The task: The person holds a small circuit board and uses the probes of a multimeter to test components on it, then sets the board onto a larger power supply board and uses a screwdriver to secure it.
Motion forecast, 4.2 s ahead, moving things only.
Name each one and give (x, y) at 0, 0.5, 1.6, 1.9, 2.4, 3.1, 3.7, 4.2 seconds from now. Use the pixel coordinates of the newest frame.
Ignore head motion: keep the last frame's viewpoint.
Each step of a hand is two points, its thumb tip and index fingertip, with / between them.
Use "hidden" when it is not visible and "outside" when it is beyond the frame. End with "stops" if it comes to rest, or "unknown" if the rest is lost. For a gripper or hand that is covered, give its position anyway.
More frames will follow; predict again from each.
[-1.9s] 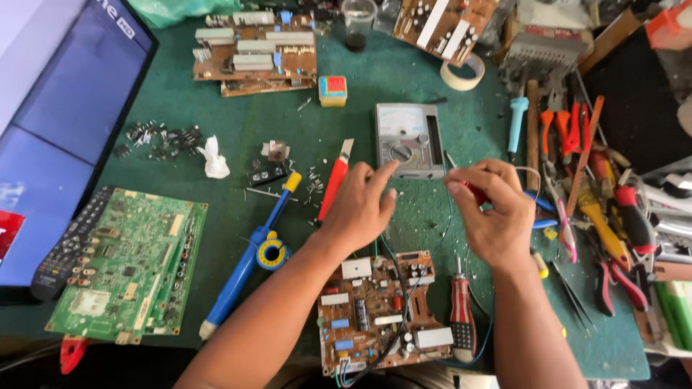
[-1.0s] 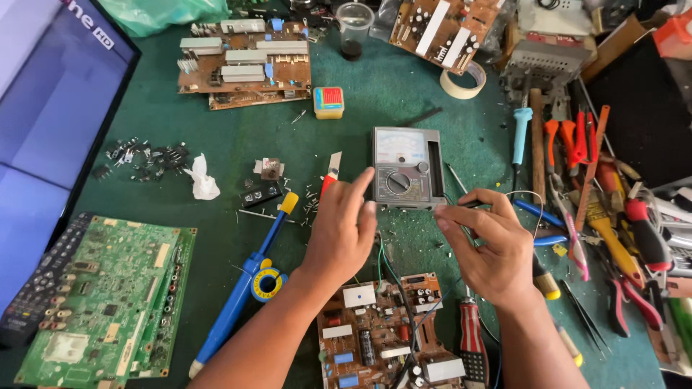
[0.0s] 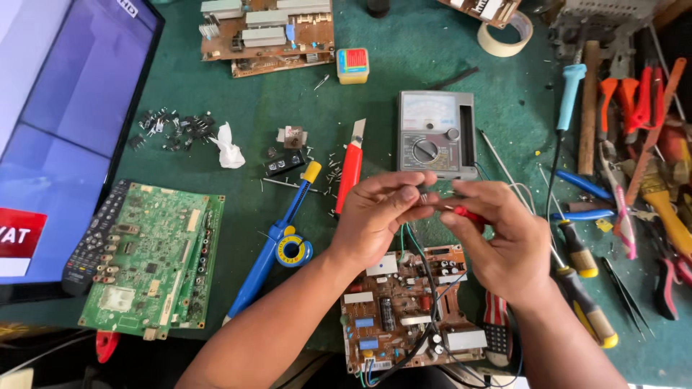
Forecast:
left hand: (415, 191)/(419, 173) (413, 197)/(412, 184) (416, 203)/(414, 193) (417, 204)/(413, 194) (418, 204)/(415, 195) (410, 192)/(412, 182) (415, 196)/(415, 187) (419, 198)/(419, 190)
right hand: (444, 212)/(451, 180) (444, 220)/(448, 194) (438, 218)/(445, 197) (439, 218)/(445, 197) (442, 221)/(446, 199) (438, 215)/(446, 193) (435, 218)/(444, 198) (436, 218)/(443, 199)

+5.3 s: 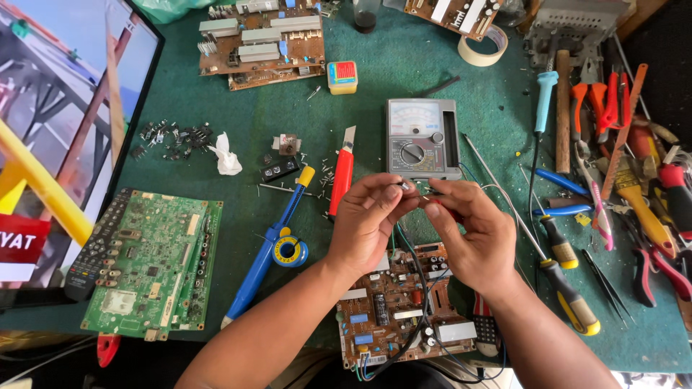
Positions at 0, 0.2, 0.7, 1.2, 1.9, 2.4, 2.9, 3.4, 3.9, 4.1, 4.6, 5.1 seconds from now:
small black transistor: (404, 186) (410, 189) (417, 196) stops
left hand: (397, 191)/(396, 181) (404, 197)/(402, 186) (410, 201)/(406, 192) stops

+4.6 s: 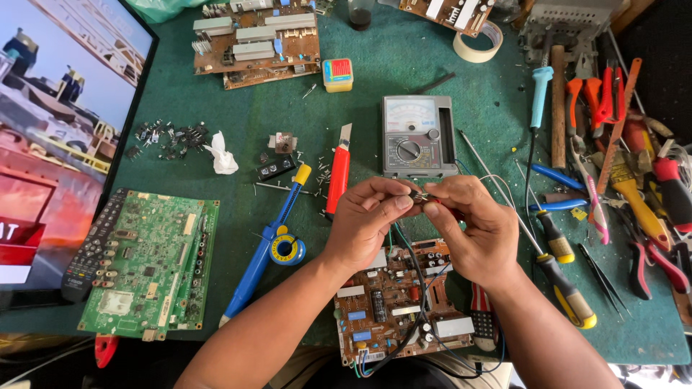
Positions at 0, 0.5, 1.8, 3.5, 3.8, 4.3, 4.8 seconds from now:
red and black multimeter probes: (441, 201) (440, 201) (444, 200) (443, 197) (462, 192) (450, 188) (454, 181)
small black transistor: (416, 197) (416, 197) (418, 197) hidden hidden (364, 166) (382, 169)
right hand: (429, 204)/(429, 186) (429, 204)/(428, 187) (432, 205)/(431, 186) (442, 209)/(434, 187) (439, 191)/(437, 177) (426, 187)/(423, 175) (430, 184)/(427, 171)

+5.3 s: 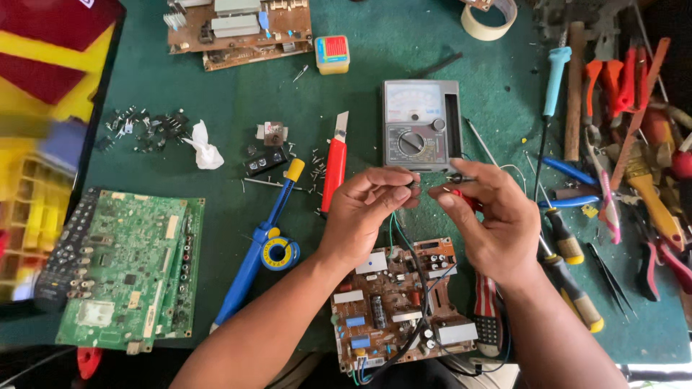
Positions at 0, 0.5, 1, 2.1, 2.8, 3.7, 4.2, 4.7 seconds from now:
red and black multimeter probes: (461, 190) (447, 200) (446, 203) stops
small black transistor: (413, 185) (417, 191) (420, 196) (422, 197) (422, 197) (414, 193) (417, 197) (418, 198)
left hand: (407, 191)/(408, 178) (410, 198)/(410, 185) (415, 203)/(413, 188) (416, 205)/(414, 191) (416, 205)/(414, 192) (407, 194)/(412, 180) (411, 197)/(417, 182) (413, 197)/(417, 183)
right hand: (441, 198)/(449, 166) (440, 207)/(440, 185) (435, 208)/(436, 184) (436, 210)/(438, 188) (438, 209)/(439, 188) (436, 206)/(437, 181) (435, 208)/(434, 184) (433, 209)/(433, 187)

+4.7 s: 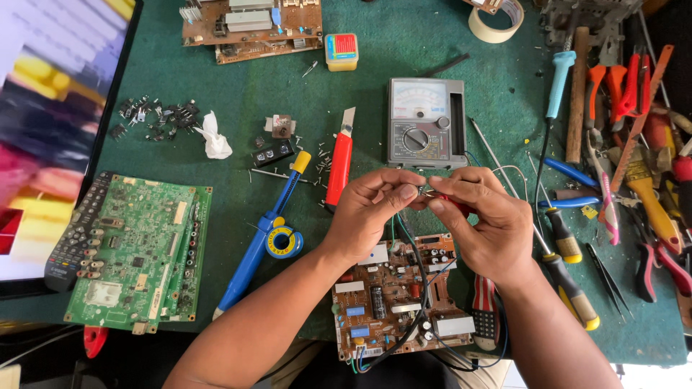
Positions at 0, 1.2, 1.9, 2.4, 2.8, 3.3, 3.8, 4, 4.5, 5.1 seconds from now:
red and black multimeter probes: (447, 197) (447, 198) (449, 197) (461, 194) (465, 193) (465, 195) (462, 198) (463, 198) (462, 198) (448, 196)
left hand: (416, 189)/(420, 176) (414, 192)/(421, 178) (410, 189)/(417, 175) (416, 199)/(416, 181) (421, 204)/(422, 192) (421, 203)/(420, 195) (418, 202)/(421, 191) (417, 202)/(421, 190) (417, 204)/(421, 190) (403, 183)/(403, 171)
right hand: (435, 200)/(436, 178) (437, 202)/(435, 180) (441, 201)/(441, 175) (441, 209)/(454, 172) (436, 210)/(457, 168) (433, 211)/(454, 171) (429, 214)/(450, 173) (428, 215)/(450, 173) (426, 215)/(447, 174) (433, 202)/(429, 179)

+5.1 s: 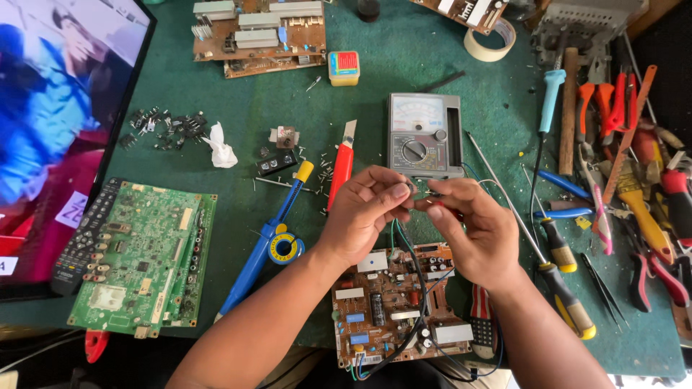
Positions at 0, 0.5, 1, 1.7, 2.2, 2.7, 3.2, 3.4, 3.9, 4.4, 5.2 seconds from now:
small black transistor: (411, 188) (416, 194) (418, 197) (412, 188) (417, 196) stops
left hand: (403, 190)/(402, 180) (411, 196)/(408, 188) (411, 199)/(409, 190) (404, 193)/(400, 186) (411, 204)/(404, 196) (413, 208)/(406, 199) (415, 209)/(407, 200) (415, 209)/(408, 200) (416, 210)/(408, 201) (414, 207)/(408, 198) (411, 201)/(410, 189)

